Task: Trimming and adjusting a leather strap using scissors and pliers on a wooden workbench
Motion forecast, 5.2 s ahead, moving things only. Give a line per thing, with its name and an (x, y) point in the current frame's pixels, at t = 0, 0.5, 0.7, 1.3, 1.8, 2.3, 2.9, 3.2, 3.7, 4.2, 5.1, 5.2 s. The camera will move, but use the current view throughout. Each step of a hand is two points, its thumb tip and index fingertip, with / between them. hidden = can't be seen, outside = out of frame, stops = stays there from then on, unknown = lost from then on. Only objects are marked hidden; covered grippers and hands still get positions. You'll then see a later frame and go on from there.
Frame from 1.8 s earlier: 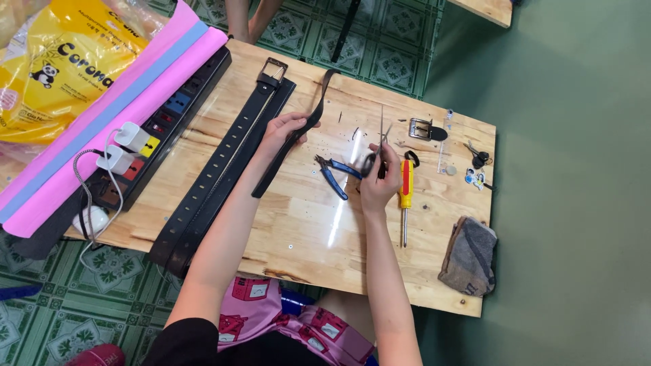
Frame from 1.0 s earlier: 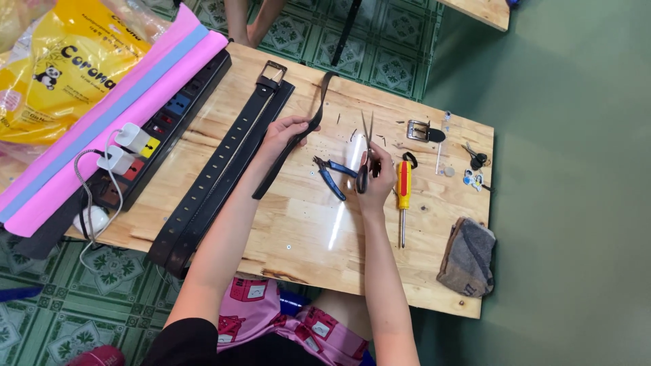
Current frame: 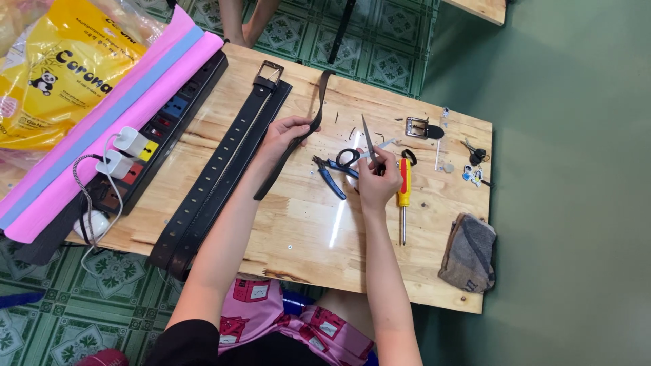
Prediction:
narrow black leather strap: (315, 122) (313, 120) (310, 119) (304, 122) (302, 114) (309, 118) (314, 119) (319, 118) stops
large black-handled scissors: (370, 151) (362, 149) (358, 153) (358, 152) (345, 153) (335, 153) (335, 153) (337, 154) (337, 156) (338, 153) (343, 153) (345, 152)
left hand: (310, 126)/(315, 120) (311, 128)/(312, 117) (316, 136)/(312, 111) (316, 129)/(307, 119) (301, 119)/(303, 111) (305, 123)/(309, 116) (307, 124)/(313, 119) (306, 127)/(314, 121) (307, 128)/(315, 122) (305, 130)/(313, 129) (305, 127)/(315, 120) (307, 127)/(316, 121)
right hand: (362, 154)/(373, 148) (360, 158)/(364, 147) (356, 160)/(360, 149) (357, 160)/(361, 149) (346, 158)/(348, 148) (337, 159)/(336, 152) (337, 160)/(336, 153) (337, 160)/(337, 152) (340, 162)/(340, 161) (343, 157)/(348, 159) (350, 159)/(347, 155) (351, 158)/(350, 154)

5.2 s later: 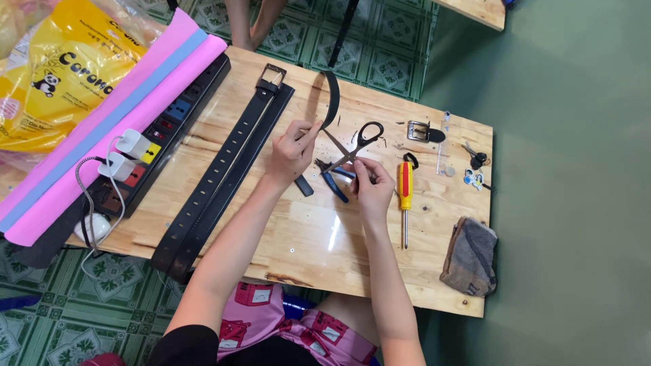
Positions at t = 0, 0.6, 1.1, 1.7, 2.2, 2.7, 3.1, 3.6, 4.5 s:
narrow black leather strap: (324, 124) (321, 121) (313, 118) (319, 122) (307, 117) (305, 116) (305, 117) (312, 118) (297, 116)
large black-handled scissors: (350, 156) (346, 152) (337, 152) (340, 159) (338, 145) (333, 145) (338, 142) (337, 152) (365, 140)
left hand: (311, 130)/(321, 124) (311, 128)/(317, 118) (305, 123)/(310, 113) (305, 128)/(313, 122) (301, 120)/(304, 112) (300, 120)/(302, 110) (301, 121)/(303, 111) (306, 124)/(308, 115) (301, 116)/(303, 104)
right hand: (356, 161)/(354, 157) (353, 176)/(361, 163) (352, 166)/(352, 161) (360, 171)/(360, 170) (357, 164)/(368, 152) (355, 169)/(352, 160) (361, 168)/(357, 157) (371, 170)/(367, 156) (389, 162)/(391, 151)

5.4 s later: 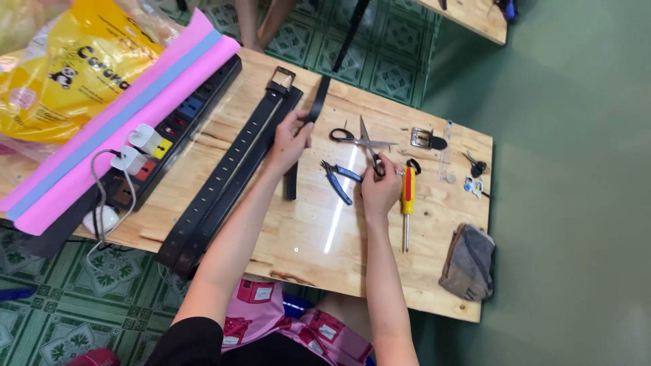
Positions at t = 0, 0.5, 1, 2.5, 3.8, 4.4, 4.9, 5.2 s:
narrow black leather strap: (312, 118) (309, 123) (309, 118) (319, 139) (318, 136) (320, 135) (316, 131) (314, 130)
left hand: (311, 124)/(312, 114) (310, 129)/(312, 119) (307, 120)/(309, 122) (312, 136)/(322, 140) (320, 146)/(325, 130) (324, 140)/(325, 143) (314, 135)/(319, 140) (311, 136)/(318, 139)
right hand: (370, 168)/(378, 155) (366, 169)/(375, 156) (368, 169)/(376, 157) (351, 172)/(346, 172) (346, 170)/(341, 169) (348, 169)/(346, 168) (362, 166)/(361, 162) (368, 167)/(370, 167)

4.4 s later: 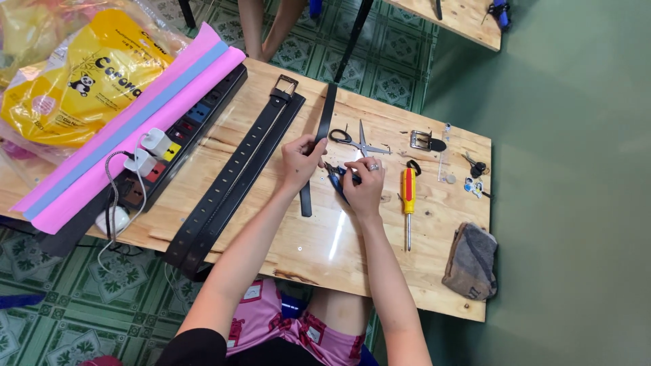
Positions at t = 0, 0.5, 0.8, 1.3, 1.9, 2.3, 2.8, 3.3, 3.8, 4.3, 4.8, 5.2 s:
large black-handled scissors: (363, 147) (361, 147) (362, 146) (365, 146) (354, 142) (342, 152) (341, 153) (343, 154) (345, 152) (346, 153) (348, 155) (348, 158)
left hand: (325, 141)/(326, 144) (315, 137)/(320, 142) (313, 137)/(319, 140) (311, 138)/(319, 137) (301, 129)/(316, 134) (310, 137)/(317, 134) (311, 135)/(319, 131) (312, 136)/(320, 131) (317, 136)/(321, 132) (314, 138)/(317, 129) (317, 138)/(320, 131) (323, 139)/(327, 138)
right hand: (349, 169)/(346, 167) (361, 166)/(361, 162) (368, 168)/(370, 167) (370, 165)/(381, 157) (363, 160)/(371, 157) (362, 162)/(359, 160) (364, 167)/(355, 163) (359, 164)/(351, 166) (355, 164)/(360, 160) (366, 163)/(362, 162) (367, 168)/(360, 164) (367, 175)/(360, 171)

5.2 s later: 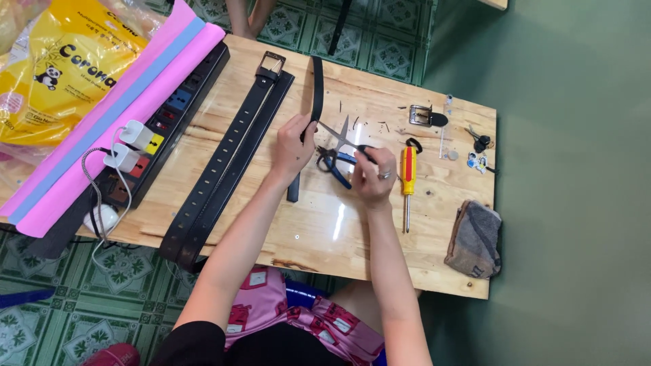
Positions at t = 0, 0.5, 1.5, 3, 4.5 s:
left hand: (314, 120)/(319, 119) (316, 121)/(318, 120) (316, 122)/(318, 124) (308, 118)/(312, 123) (329, 139)/(320, 115)
right hand: (362, 157)/(355, 153) (359, 161)/(341, 160) (365, 160)/(349, 162) (349, 165)/(341, 162) (353, 161)/(344, 164)

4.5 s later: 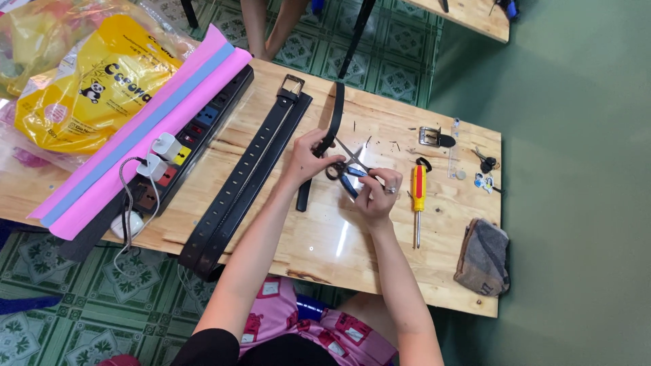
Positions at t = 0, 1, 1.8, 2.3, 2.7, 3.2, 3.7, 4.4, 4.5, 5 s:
large black-handled scissors: (353, 159) (351, 162) (350, 164) (348, 166) (351, 167) (336, 163) (338, 163) (340, 162) (340, 161) (347, 161)
left hand: (346, 156)/(338, 134) (331, 138)/(337, 127) (330, 136)/(331, 126) (325, 140)/(303, 111) (329, 140)/(329, 138) (321, 135)/(327, 123) (328, 138)/(331, 126) stops
right hand: (370, 177)/(361, 180) (347, 179)/(352, 173) (351, 181)/(346, 172) (343, 182)/(340, 178) (346, 185)/(345, 179) (334, 188)/(336, 188) (339, 191)/(334, 189) (349, 189)/(343, 185) (352, 188)/(348, 183) (356, 179)/(354, 174)

